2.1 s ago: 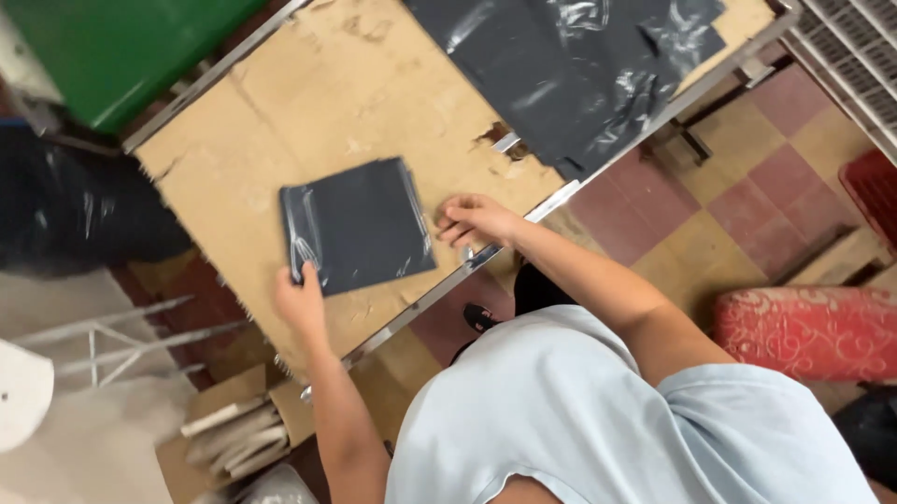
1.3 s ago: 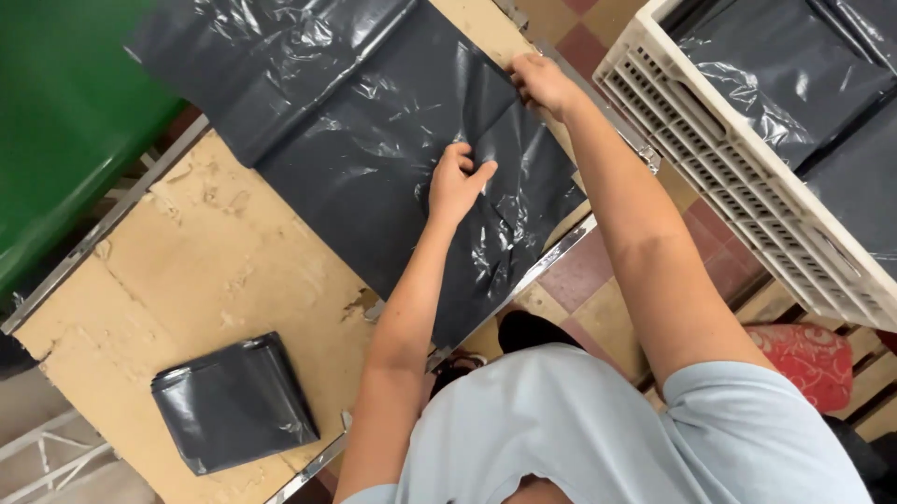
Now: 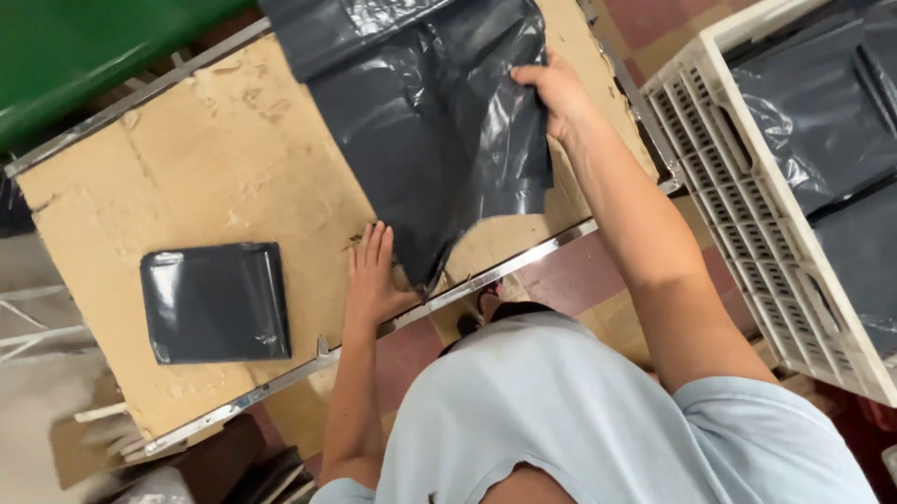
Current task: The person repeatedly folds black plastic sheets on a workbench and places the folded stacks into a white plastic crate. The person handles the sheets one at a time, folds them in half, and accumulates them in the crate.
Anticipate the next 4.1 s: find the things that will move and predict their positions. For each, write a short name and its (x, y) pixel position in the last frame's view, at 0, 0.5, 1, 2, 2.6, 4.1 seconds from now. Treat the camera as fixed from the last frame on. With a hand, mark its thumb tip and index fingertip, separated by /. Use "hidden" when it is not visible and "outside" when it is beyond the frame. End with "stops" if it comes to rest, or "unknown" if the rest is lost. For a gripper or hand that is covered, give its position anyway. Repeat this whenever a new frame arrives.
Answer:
black plastic sheet: (428, 119) (462, 205) (432, 190) (415, 107) (416, 83) (427, 116)
left hand: (423, 292)/(391, 226) (412, 296)/(386, 279) (325, 225)/(345, 219) (373, 256)/(372, 269) (439, 119)/(415, 94) (374, 96)/(407, 105)
right hand: (513, 76)/(516, 50) (627, 154)/(670, 96) (608, 146)/(596, 143) (551, 176)/(564, 142) (409, 118)/(411, 118) (463, 15)/(458, 1)

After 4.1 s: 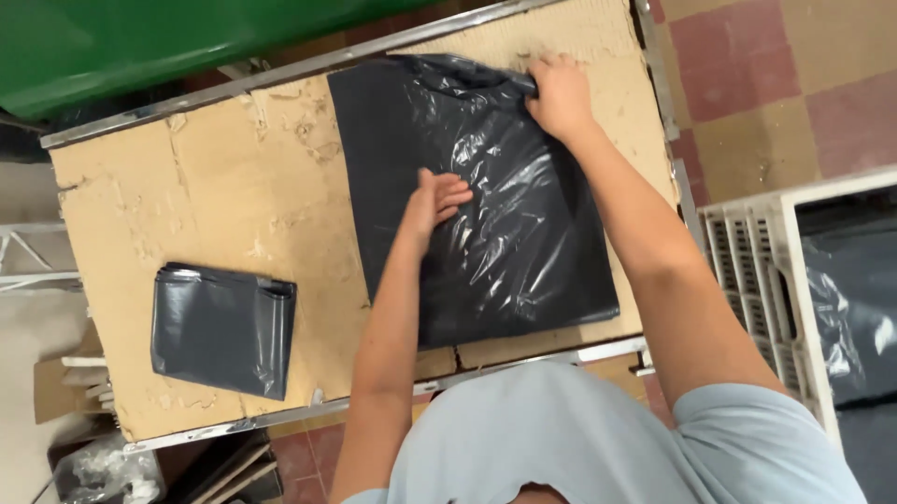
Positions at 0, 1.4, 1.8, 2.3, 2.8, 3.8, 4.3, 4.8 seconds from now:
black plastic sheet: (223, 330) (223, 330) (223, 330) (223, 330) (223, 330) (265, 361) outside outside
black plastic sheet: (476, 203) (491, 267) (514, 281) (524, 277) (299, 322) (280, 358) outside outside
left hand: (428, 169)/(458, 178) (431, 359)/(426, 356) (433, 233)/(459, 284) (468, 256)/(445, 239) (200, 387)/(191, 390) (242, 372)/(233, 347) (484, 306)/(485, 287) (302, 234)/(301, 236)
right hand: (539, 103)/(538, 88) (472, 378)/(456, 326) (530, 353)/(521, 352) (545, 318)/(541, 315) (356, 338)/(369, 295) (308, 377)/(327, 305) outside (851, 219)/(872, 216)

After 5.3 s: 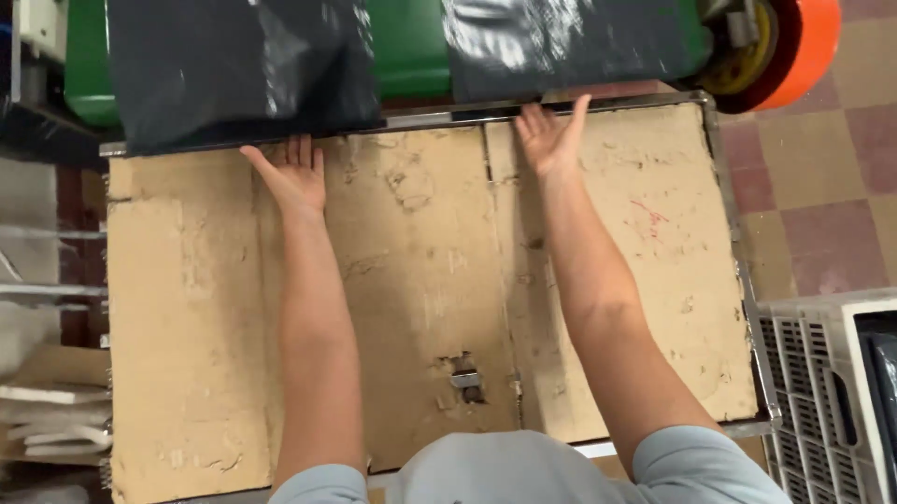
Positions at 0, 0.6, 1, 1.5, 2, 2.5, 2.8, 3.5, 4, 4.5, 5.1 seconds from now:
black plastic sheet: (241, 70) (237, 292) (270, 403) (264, 382) (244, 420) (253, 399) (260, 399) (268, 326) (266, 321) (276, 329) (288, 424)
black plastic sheet: (563, 45) (583, 195) (606, 292) stops
left hand: (241, 144)/(283, 139) (186, 406)/(190, 394) outside (196, 436)/(177, 402) (196, 431)/(217, 393) (307, 470)/(321, 447) outside (377, 276)/(362, 273) (415, 276)/(365, 239) (400, 324)/(364, 288) outside/(196, 498)
right hand: (581, 93)/(538, 106) (619, 332)/(600, 328) (483, 497)/(476, 500) (364, 380)/(390, 343) outside outside (405, 500)/(392, 497) (411, 492)/(421, 496) (413, 481)/(428, 484) (394, 481)/(419, 458) outside/(407, 495)

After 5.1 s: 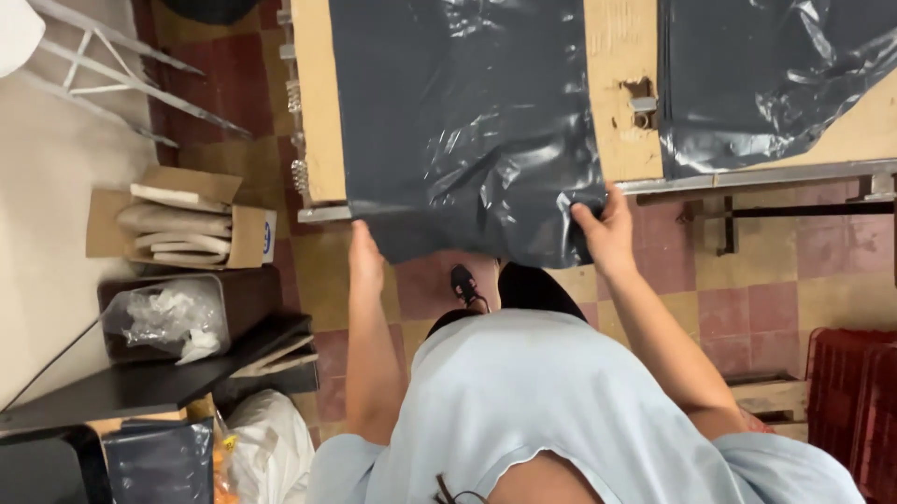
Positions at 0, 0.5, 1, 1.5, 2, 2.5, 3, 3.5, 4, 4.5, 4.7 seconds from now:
black plastic sheet: (469, 126) (488, 119) outside outside (445, 60) (458, 70) (462, 100) (485, 102) (439, 88) stops
black plastic sheet: (768, 77) (768, 77) (768, 77) (768, 77) (768, 77) (768, 77) (768, 77) (768, 77) (693, 38) (710, 19) (747, 62)
left hand: (351, 221)/(362, 224) (277, 177)/(337, 150) outside outside (321, 3)/(340, 32) (444, 72)/(428, 18) (423, 188)/(409, 185) (415, 90)/(411, 89) (626, 99)/(628, 39) (711, 78)/(744, 64) (781, 96)/(808, 83)
right hand: (577, 209)/(590, 188) (714, 118)/(719, 100) outside outside (561, 113)/(543, 98) (445, 50)/outside (444, 208)/(430, 170) (525, 153)/(519, 154) outside outside outside

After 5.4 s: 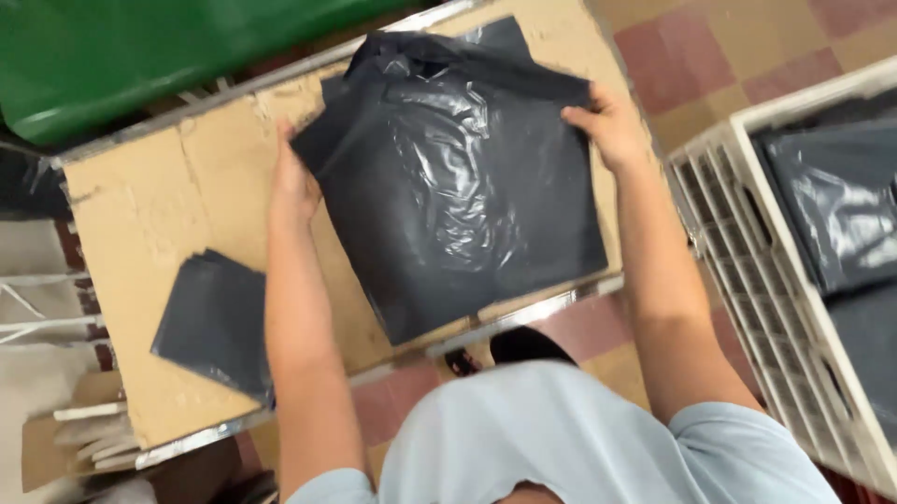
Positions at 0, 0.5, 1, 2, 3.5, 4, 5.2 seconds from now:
black plastic sheet: (455, 179) (453, 187) (446, 184) (475, 230) (514, 239) (512, 247) (318, 281)
left hand: (293, 126)/(335, 136) (358, 148)/(340, 147) (447, 158)/(449, 154) (397, 231)/(354, 207) (448, 217)/(424, 209) (384, 280)/(361, 269) (187, 324)/(137, 309)
right hand: (578, 119)/(573, 99) (517, 81)/(538, 70) (482, 61)/(495, 42) (539, 197)/(520, 195) (536, 270)/(528, 269) (506, 248)/(500, 233) (242, 422)/(210, 406)

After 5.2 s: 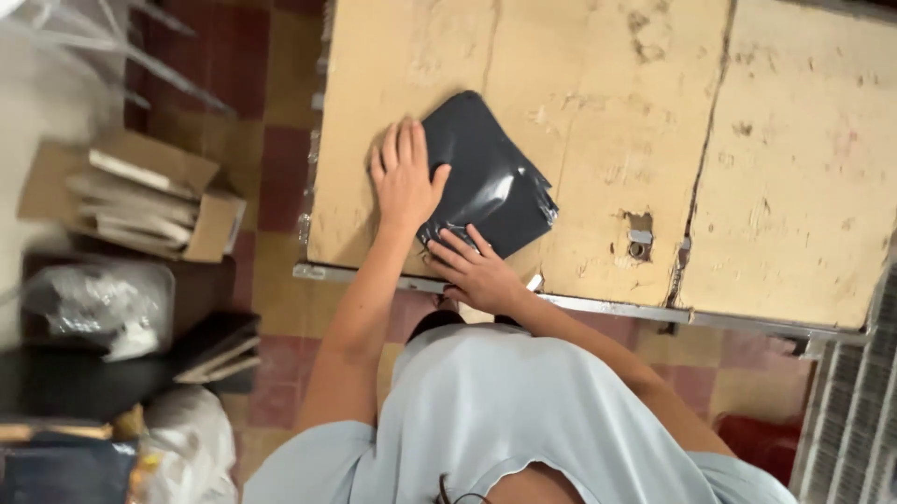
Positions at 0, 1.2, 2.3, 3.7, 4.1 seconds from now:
black plastic sheet: (479, 179) outside outside hidden hidden
black plastic sheet: (479, 176) outside outside hidden hidden
left hand: (449, 161)/(419, 116) outside outside outside outside
right hand: (441, 285)/(427, 255) outside outside (798, 15)/(768, 15) outside/(798, 14)

